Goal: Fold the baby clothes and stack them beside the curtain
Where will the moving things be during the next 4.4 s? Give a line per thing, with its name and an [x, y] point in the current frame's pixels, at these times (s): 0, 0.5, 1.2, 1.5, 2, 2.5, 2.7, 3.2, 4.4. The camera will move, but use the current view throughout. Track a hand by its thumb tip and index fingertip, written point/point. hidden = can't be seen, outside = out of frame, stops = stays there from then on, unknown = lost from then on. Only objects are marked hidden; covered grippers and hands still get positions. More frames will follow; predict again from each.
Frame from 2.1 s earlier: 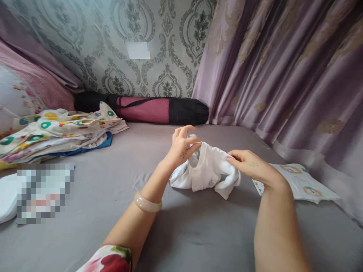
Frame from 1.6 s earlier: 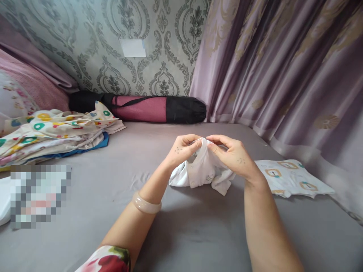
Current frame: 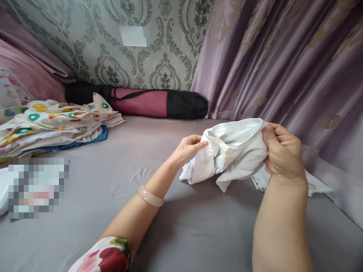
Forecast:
white long-sleeved baby shirt: [226, 153] [216, 155] [172, 142] [168, 111] [175, 121] [178, 117] [182, 122] [171, 130] [172, 176]
left hand: [210, 142]/[208, 142] [198, 129]/[193, 133] [128, 102]/[126, 107] [114, 52]/[115, 60] [140, 66]/[138, 70] [146, 79]/[145, 84] [142, 78]/[143, 83] [80, 61]/[94, 70] [154, 139]/[154, 141]
right hand: [263, 127]/[258, 125] [253, 130]/[249, 129] [212, 105]/[208, 110] [226, 68]/[217, 74] [231, 70]/[225, 80] [227, 72]/[221, 83] [224, 79]/[217, 86] [246, 78]/[233, 84] [191, 141]/[190, 144]

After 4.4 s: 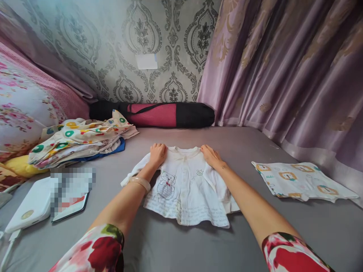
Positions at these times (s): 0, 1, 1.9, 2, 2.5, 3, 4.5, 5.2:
white long-sleeved baby shirt: [185, 184] [183, 174] [182, 169] [182, 169] [187, 167] [183, 167] [188, 169] [185, 168]
left hand: [167, 148]/[166, 150] [173, 141]/[172, 141] [172, 141]/[169, 141] [171, 141]/[169, 141] [196, 151]/[199, 149] [204, 153]/[206, 150] [213, 156]/[208, 149] [153, 151]/[148, 152]
right hand: [202, 149]/[200, 151] [194, 142]/[194, 142] [209, 137]/[207, 146] [214, 143]/[212, 152] [215, 162]/[217, 161] [232, 168]/[240, 170] [250, 154]/[245, 148] [211, 156]/[210, 150]

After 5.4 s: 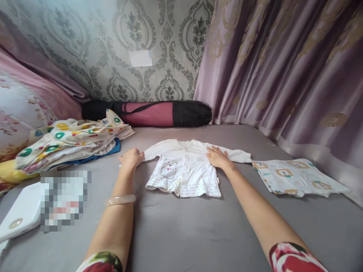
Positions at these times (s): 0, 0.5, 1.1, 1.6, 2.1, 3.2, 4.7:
left hand: [143, 153]/[140, 155] [142, 160]/[139, 159] [137, 159]/[140, 155] [144, 156]/[143, 155] [136, 160]/[130, 158] [119, 148]/[121, 146] [163, 157]/[164, 153]
right hand: [207, 154]/[207, 148] [185, 147]/[191, 142] [165, 148]/[170, 141] [162, 145]/[168, 140] [162, 145]/[168, 140] [149, 150]/[158, 143] [176, 152]/[183, 145]

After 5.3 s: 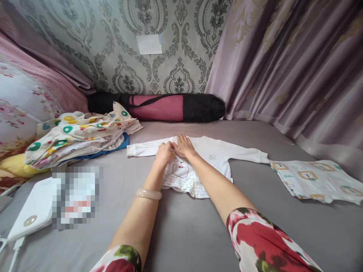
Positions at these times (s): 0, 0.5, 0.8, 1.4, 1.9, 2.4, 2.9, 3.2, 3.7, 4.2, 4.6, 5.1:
left hand: [171, 151]/[173, 148] [171, 152]/[173, 149] [171, 152]/[172, 149] [171, 157]/[171, 152] [172, 188]/[166, 174] [166, 181]/[166, 171] [159, 186]/[163, 183] [160, 182]/[165, 182] [191, 178]/[189, 167] [207, 198]/[197, 184] [199, 205]/[200, 205] [199, 197]/[196, 201]
right hand: [173, 142]/[178, 137] [199, 141]/[203, 137] [204, 148]/[202, 142] [232, 181]/[238, 191] [232, 191]/[239, 197] [235, 191]/[232, 185] [238, 195]/[236, 193] [238, 181]/[234, 185] [204, 164]/[204, 154] [204, 180]/[201, 167] [211, 203]/[206, 197] [210, 185]/[212, 193]

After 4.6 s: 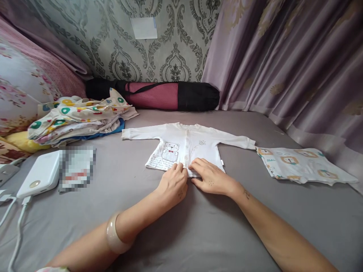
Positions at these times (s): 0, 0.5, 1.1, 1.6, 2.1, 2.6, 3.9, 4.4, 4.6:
left hand: [184, 180]/[185, 180] [184, 174]/[182, 177] [187, 173]/[185, 179] [189, 170]/[188, 158] [189, 172]/[188, 158] [160, 151]/[158, 152] [179, 156]/[182, 151] [192, 171]/[193, 160] [192, 170]/[194, 160]
right hand: [194, 178]/[191, 174] [195, 163]/[197, 171] [192, 166]/[190, 172] [190, 157]/[190, 149] [183, 141]/[187, 134] [175, 140]/[182, 133] [193, 144]/[188, 144] [198, 138]/[201, 133] [198, 136]/[201, 131]

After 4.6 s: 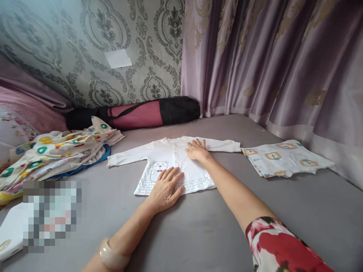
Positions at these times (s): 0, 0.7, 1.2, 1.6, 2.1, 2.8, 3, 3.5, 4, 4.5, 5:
left hand: [182, 187]/[184, 175] [185, 188]/[186, 174] [184, 188]/[185, 174] [185, 189]/[186, 173] [191, 153]/[191, 156] [203, 148]/[201, 141] [205, 150]/[201, 140] [200, 150]/[199, 139] unknown
right hand: [185, 148]/[188, 143] [177, 142]/[180, 137] [205, 138]/[201, 136] [231, 144]/[230, 140] [233, 143]/[233, 142] [222, 124]/[223, 124] [217, 123]/[218, 123] [197, 128]/[198, 129] [176, 141]/[177, 141] [205, 129]/[202, 129] [175, 147]/[175, 141]

